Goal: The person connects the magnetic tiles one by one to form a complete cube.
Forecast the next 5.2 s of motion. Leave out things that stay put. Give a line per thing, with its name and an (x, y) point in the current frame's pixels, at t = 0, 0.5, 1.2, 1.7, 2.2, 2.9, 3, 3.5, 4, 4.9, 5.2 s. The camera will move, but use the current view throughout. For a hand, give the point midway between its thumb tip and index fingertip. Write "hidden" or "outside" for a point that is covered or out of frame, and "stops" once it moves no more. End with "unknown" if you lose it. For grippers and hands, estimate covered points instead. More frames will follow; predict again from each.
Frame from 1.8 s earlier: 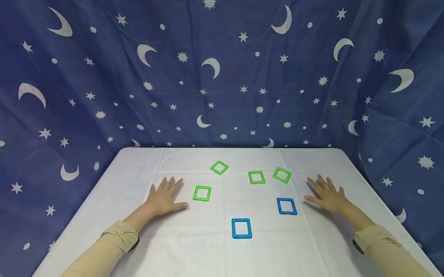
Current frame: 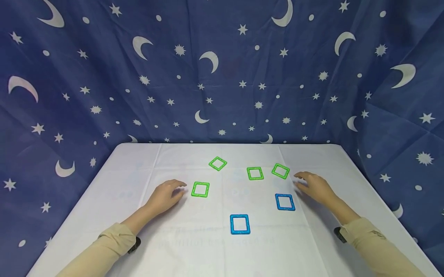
left hand: (186, 188) (197, 202) (220, 218) (230, 218) (232, 223) stops
right hand: (294, 180) (285, 179) (278, 172) (278, 171) (278, 171) (279, 171) (278, 171) (278, 171) (279, 170) (276, 170) (273, 171)

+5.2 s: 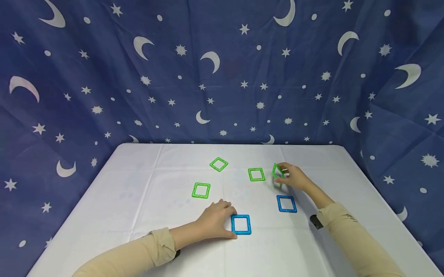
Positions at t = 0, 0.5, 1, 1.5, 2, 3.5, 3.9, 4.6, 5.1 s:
green square magnetic tile: (278, 172) (275, 171) (269, 174) (265, 180) (262, 188) (253, 215) stops
left hand: (236, 226) (235, 226) (236, 226) (236, 225) (236, 225) (236, 225) (237, 225) (236, 220) (230, 210)
right hand: (275, 172) (273, 173) (267, 177) (263, 181) (261, 190) (251, 217) stops

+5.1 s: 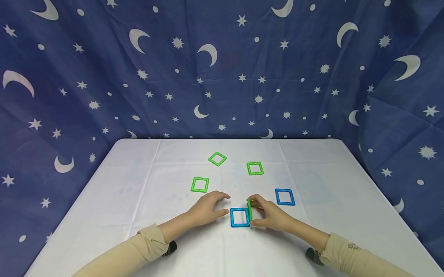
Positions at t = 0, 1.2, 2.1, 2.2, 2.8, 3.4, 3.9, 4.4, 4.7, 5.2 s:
left hand: (229, 204) (204, 187) (201, 187) (202, 187) (201, 190) (204, 189) (206, 184) (203, 178) (199, 177) (197, 176)

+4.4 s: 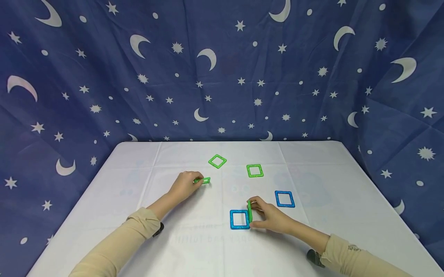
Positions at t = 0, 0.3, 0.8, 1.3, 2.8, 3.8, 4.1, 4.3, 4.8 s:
green square magnetic tile: (202, 181) (201, 180) (201, 179) (201, 178) (219, 192) (230, 199) (234, 200) (236, 202) (240, 204)
left hand: (203, 181) (199, 179) (197, 178) (197, 179) (215, 191) (224, 200) (229, 201) (231, 202) (233, 203)

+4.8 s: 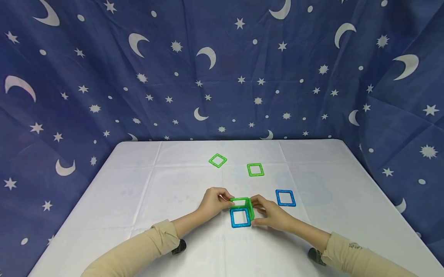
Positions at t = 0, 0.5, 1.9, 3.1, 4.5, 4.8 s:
blue square magnetic tile: (240, 218) (240, 218) (238, 216) (235, 213) (220, 206) (217, 203)
green square magnetic tile: (251, 210) (250, 209) (245, 205) (235, 199) (218, 193) (214, 190)
green square magnetic tile: (240, 203) (239, 203) (231, 205) (225, 205) (210, 201) (206, 198)
left hand: (233, 203) (234, 204) (227, 213) (224, 206) (211, 202) (208, 200)
right hand: (248, 212) (247, 211) (244, 204) (235, 198) (232, 192) (236, 188)

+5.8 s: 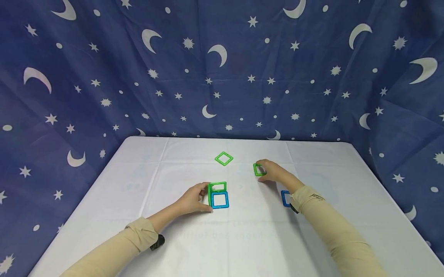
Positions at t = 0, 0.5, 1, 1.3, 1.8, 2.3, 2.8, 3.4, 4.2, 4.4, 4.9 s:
green square magnetic tile: (261, 170) (260, 170) (259, 171) (259, 171) (257, 172) (257, 174) (253, 177) (248, 181) (238, 185) (236, 187) (230, 191)
right hand: (255, 171) (256, 172) (256, 173) (256, 173) (255, 174) (255, 174) (250, 178) (245, 180) (236, 186) (234, 187) (229, 190)

